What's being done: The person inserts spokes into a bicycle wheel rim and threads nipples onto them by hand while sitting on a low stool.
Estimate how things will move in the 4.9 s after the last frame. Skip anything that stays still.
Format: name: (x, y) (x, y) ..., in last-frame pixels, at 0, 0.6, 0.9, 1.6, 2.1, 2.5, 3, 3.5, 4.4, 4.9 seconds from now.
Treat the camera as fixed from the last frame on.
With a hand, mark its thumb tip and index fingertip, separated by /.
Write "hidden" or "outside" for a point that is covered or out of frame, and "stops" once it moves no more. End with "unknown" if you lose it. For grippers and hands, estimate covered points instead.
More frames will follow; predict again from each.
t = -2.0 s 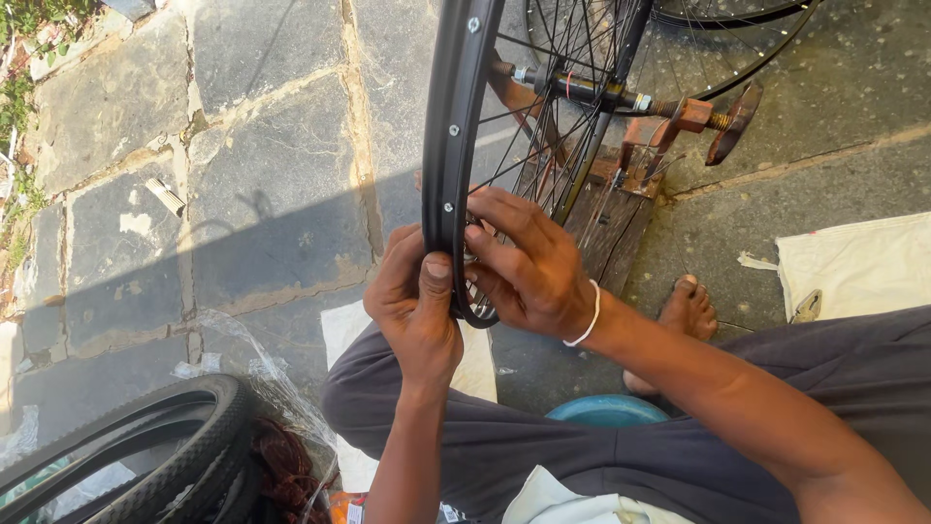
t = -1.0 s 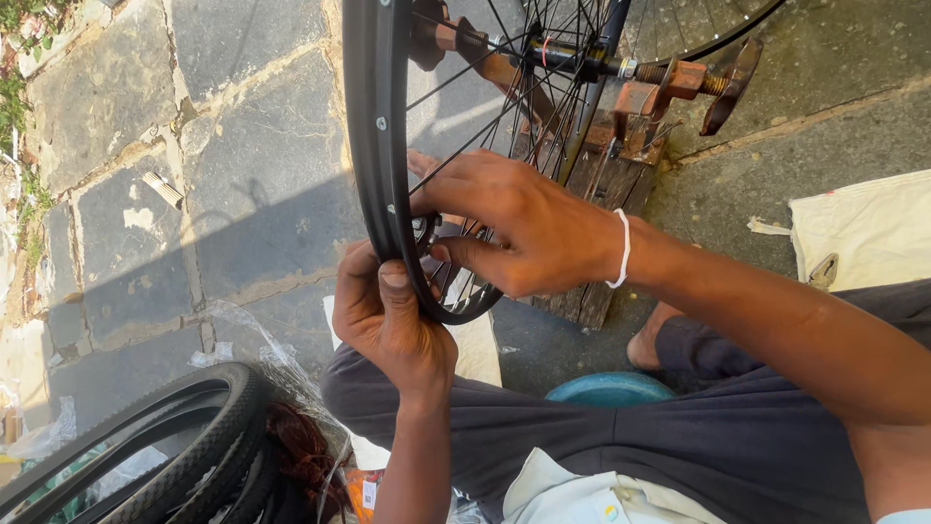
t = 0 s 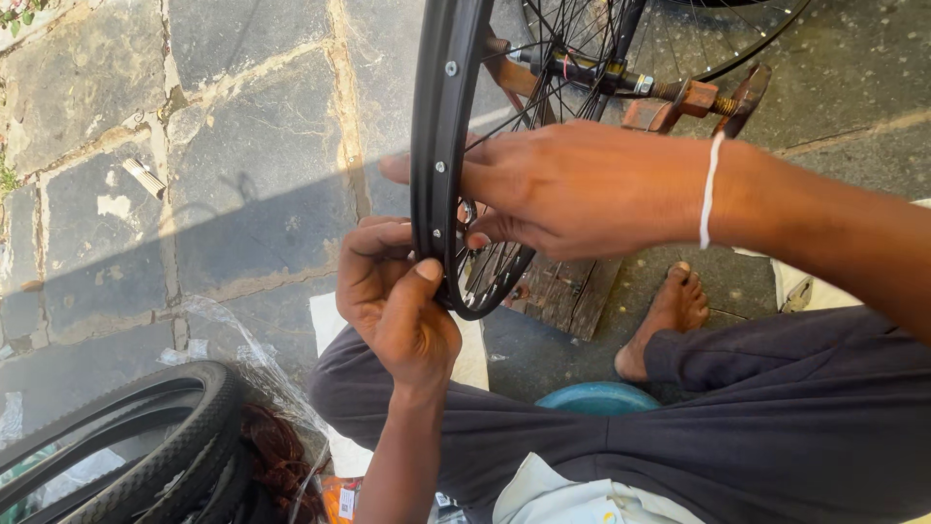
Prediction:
black spoked bicycle wheel: (439, 138) (450, 134) (454, 120) (453, 126) (428, 179) (464, 178) (486, 186) (484, 185) (462, 178) (445, 183)
round metal spoke wrench: (465, 215) (480, 206) (488, 201) (483, 212) (585, 164) (568, 267) (475, 301) (476, 305) (481, 307) (452, 322)
left hand: (428, 267)/(406, 237) (431, 237)/(424, 221) (445, 230)/(436, 211) (452, 221)/(459, 221) (411, 278)/(437, 268) (451, 201)/(457, 201) (402, 147)/(400, 152) (388, 147)/(387, 156) (490, 211)/(457, 192) (493, 211)/(466, 203)
right hand: (491, 233)/(427, 174) (473, 200)/(472, 173) (490, 219)/(468, 177) (482, 231)/(478, 189) (589, 181)/(592, 175) (570, 267)/(569, 270) (472, 318)/(481, 306) (461, 312)/(480, 307) (463, 300)/(483, 303) (434, 313)/(463, 318)

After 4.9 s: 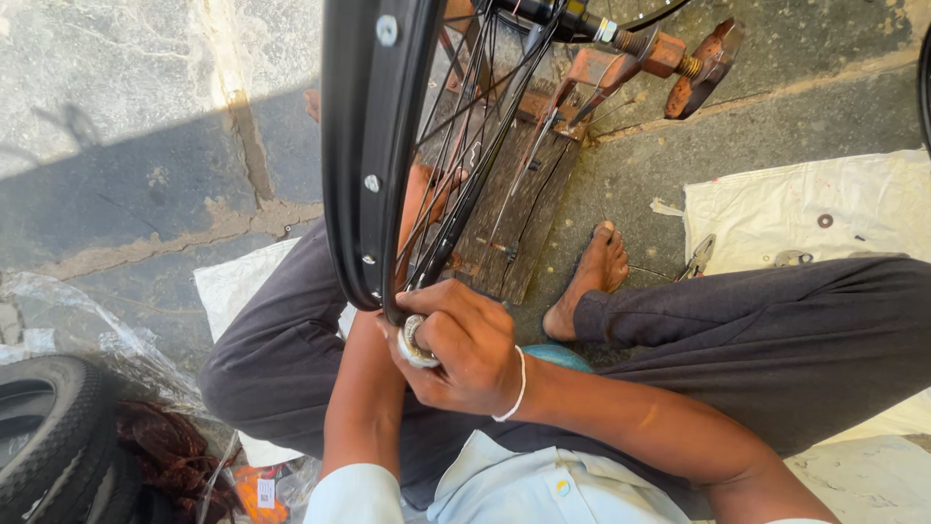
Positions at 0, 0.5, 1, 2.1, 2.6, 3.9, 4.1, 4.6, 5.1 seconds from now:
black spoked bicycle wheel: (371, 138) (359, 131) (395, 144) (427, 80) (415, 98) (427, 77) (427, 63) (425, 103) (420, 144)
round metal spoke wrench: (416, 341) (449, 287) (471, 269) hidden (480, 213) (469, 212) (458, 224) (477, 193) (498, 159)
left hand: (433, 176)/(397, 163) (432, 175)/(405, 174) (424, 181)/(410, 192) (428, 279)/(420, 239) (425, 279)/(413, 232) (421, 269)/(409, 227) (423, 263)/(422, 231) (422, 258)/(405, 223) (390, 284)/(379, 238)
right hand: (390, 328)/(432, 336) (440, 287)/(453, 279) (457, 283)/(466, 280) (436, 249)/(431, 203) (491, 225)/(482, 183) (493, 274)/(466, 199) (466, 279)/(454, 224) (427, 205)/(444, 178) (496, 207)/(512, 165)

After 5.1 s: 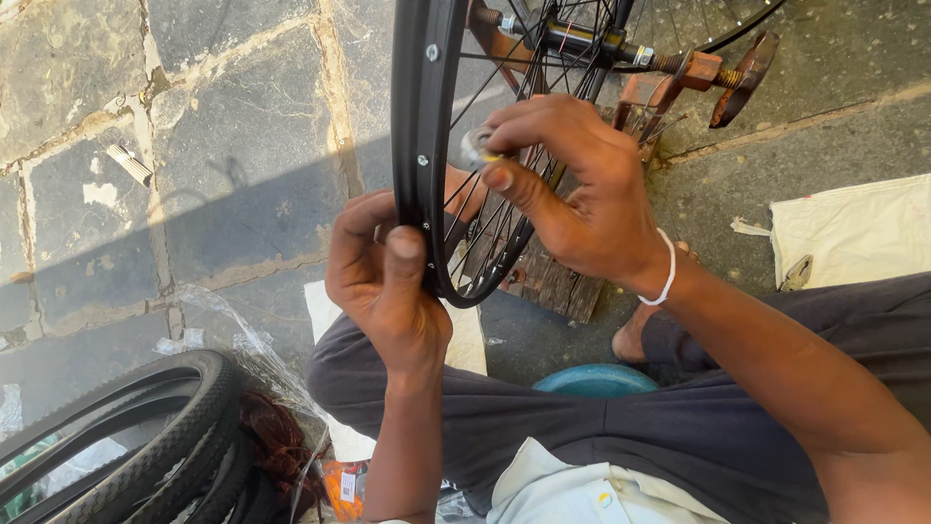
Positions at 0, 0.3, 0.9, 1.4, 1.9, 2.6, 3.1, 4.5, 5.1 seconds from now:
black spoked bicycle wheel: (420, 138) (415, 109) (417, 107) (422, 128) (410, 166) (485, 185) (511, 181) (489, 180) (483, 180)
round metal spoke wrench: (482, 147) (482, 207) (454, 229) (454, 230) (468, 138) (629, 253) (600, 265) (481, 288) (489, 288)
left hand: (392, 246)/(394, 216) (424, 273)/(410, 226) (422, 259)/(430, 243) (423, 253)/(439, 240) (397, 217)/(389, 179) (480, 195)/(476, 202) (488, 198)/(481, 203) stops
right hand: (482, 186)/(495, 152) (483, 251)/(481, 202) (459, 275)/(442, 227) (454, 252)/(455, 219) (476, 180)/(491, 161) (634, 251)/(627, 257) (604, 263)/(599, 268) (468, 292)/(485, 287) (475, 283)/(491, 284)

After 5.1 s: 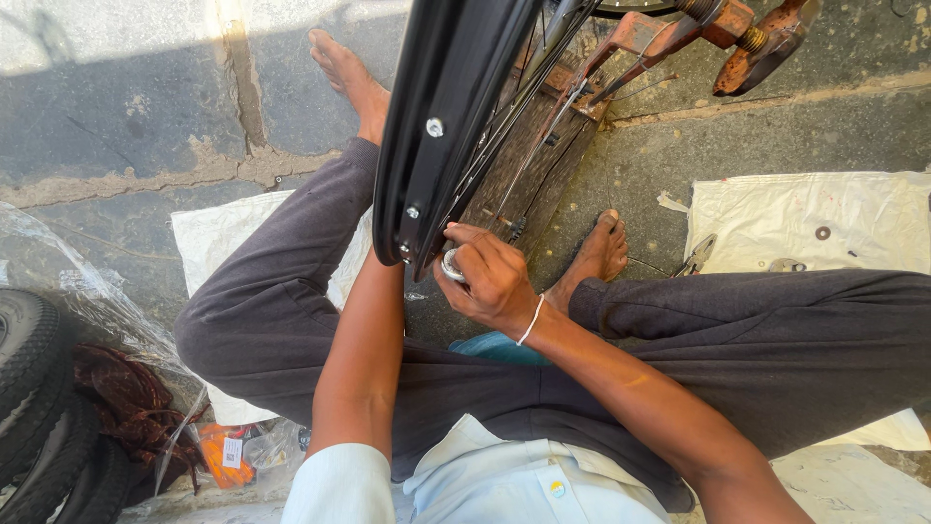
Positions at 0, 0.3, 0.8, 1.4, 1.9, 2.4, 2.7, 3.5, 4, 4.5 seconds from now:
black spoked bicycle wheel: (433, 124) (429, 118) (440, 114) (479, 75) (440, 63) (451, 63) (457, 78) (490, 29) (505, 52) (487, 74)
round metal spoke wrench: (454, 265) (502, 247) (495, 216) (501, 216) (506, 208) (477, 214) (494, 218) (543, 178) (546, 181) (514, 184)
left hand: (443, 151)/(431, 154) (439, 164)/(429, 166) (419, 292)/(418, 238) (462, 261)/(454, 215) (435, 272)/(425, 218) (441, 264)/(436, 220) (451, 260)/(453, 206) (475, 211)/(446, 192) (492, 241)/(479, 207) (466, 220)/(457, 190)
right hand: (436, 257)/(459, 261) (476, 267)/(492, 254) (483, 258)/(492, 191) (501, 234)/(505, 181) (511, 245)/(517, 169) (466, 232)/(480, 195) (471, 242)/(503, 216) (504, 219)/(576, 121) (584, 210)/(506, 157) (505, 214)/(525, 145)

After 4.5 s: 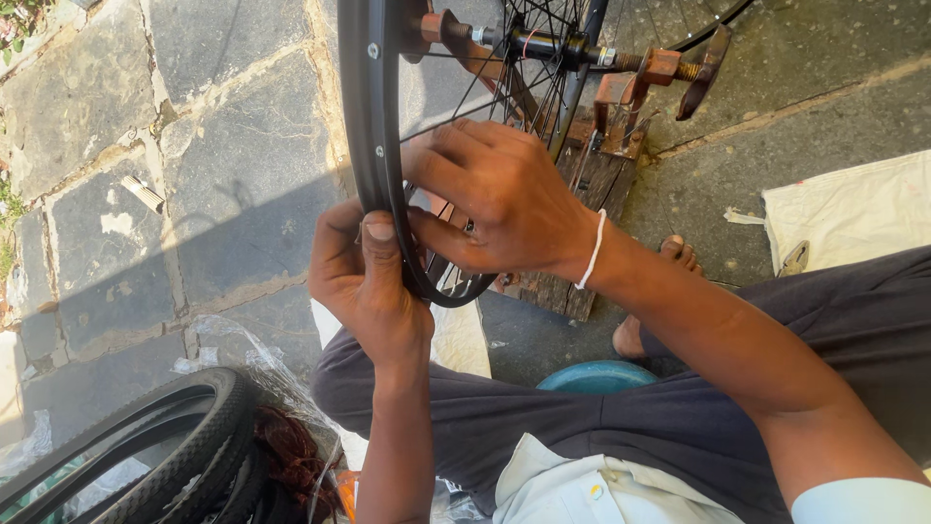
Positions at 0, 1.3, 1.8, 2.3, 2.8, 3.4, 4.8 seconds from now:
black spoked bicycle wheel: (374, 138) (404, 225) (385, 229) (387, 225) (379, 228) (390, 218) (370, 124)
round metal spoke wrench: (409, 195) hidden hidden hidden hidden hidden (417, 227)
left hand: (375, 219)/(384, 207) (472, 264)/(486, 272) (499, 269)/(476, 249) (488, 274)/(471, 259) (418, 217)/(367, 198) (499, 263)/(483, 249) (392, 241)/(392, 219)
right hand: (417, 217)/(398, 170) (517, 208)/(554, 237) (522, 208)/(556, 235) (524, 208)/(561, 236) (524, 208)/(559, 234) (521, 205)/(560, 234) (386, 216)/(384, 183)

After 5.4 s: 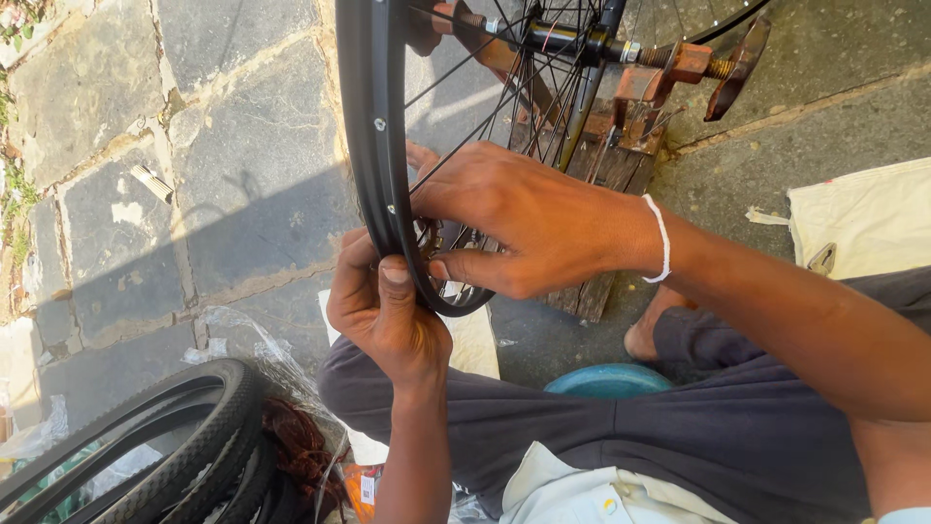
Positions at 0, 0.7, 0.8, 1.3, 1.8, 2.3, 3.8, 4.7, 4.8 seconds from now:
black spoked bicycle wheel: (377, 138) (382, 146) (381, 136) (381, 139) (377, 157) (410, 179) (376, 206) stops
round metal spoke wrench: (426, 237) (431, 209) (430, 225) (428, 237) (423, 214) (599, 209) hidden hidden hidden
left hand: (397, 256)/(403, 236) (398, 258)/(386, 231) (392, 265)/(386, 238) (393, 259)/(394, 231) (372, 216)/(373, 182) (410, 288)/(420, 281) (505, 279)/(488, 259) (474, 283)/(454, 281) (500, 281)/(482, 265)
right hand: (435, 280)/(402, 231) (443, 220)/(430, 192) (450, 241)/(428, 198) (420, 227)/(418, 210) (425, 224)/(431, 187) (583, 208)/(603, 216) (535, 211)/(574, 239) stops

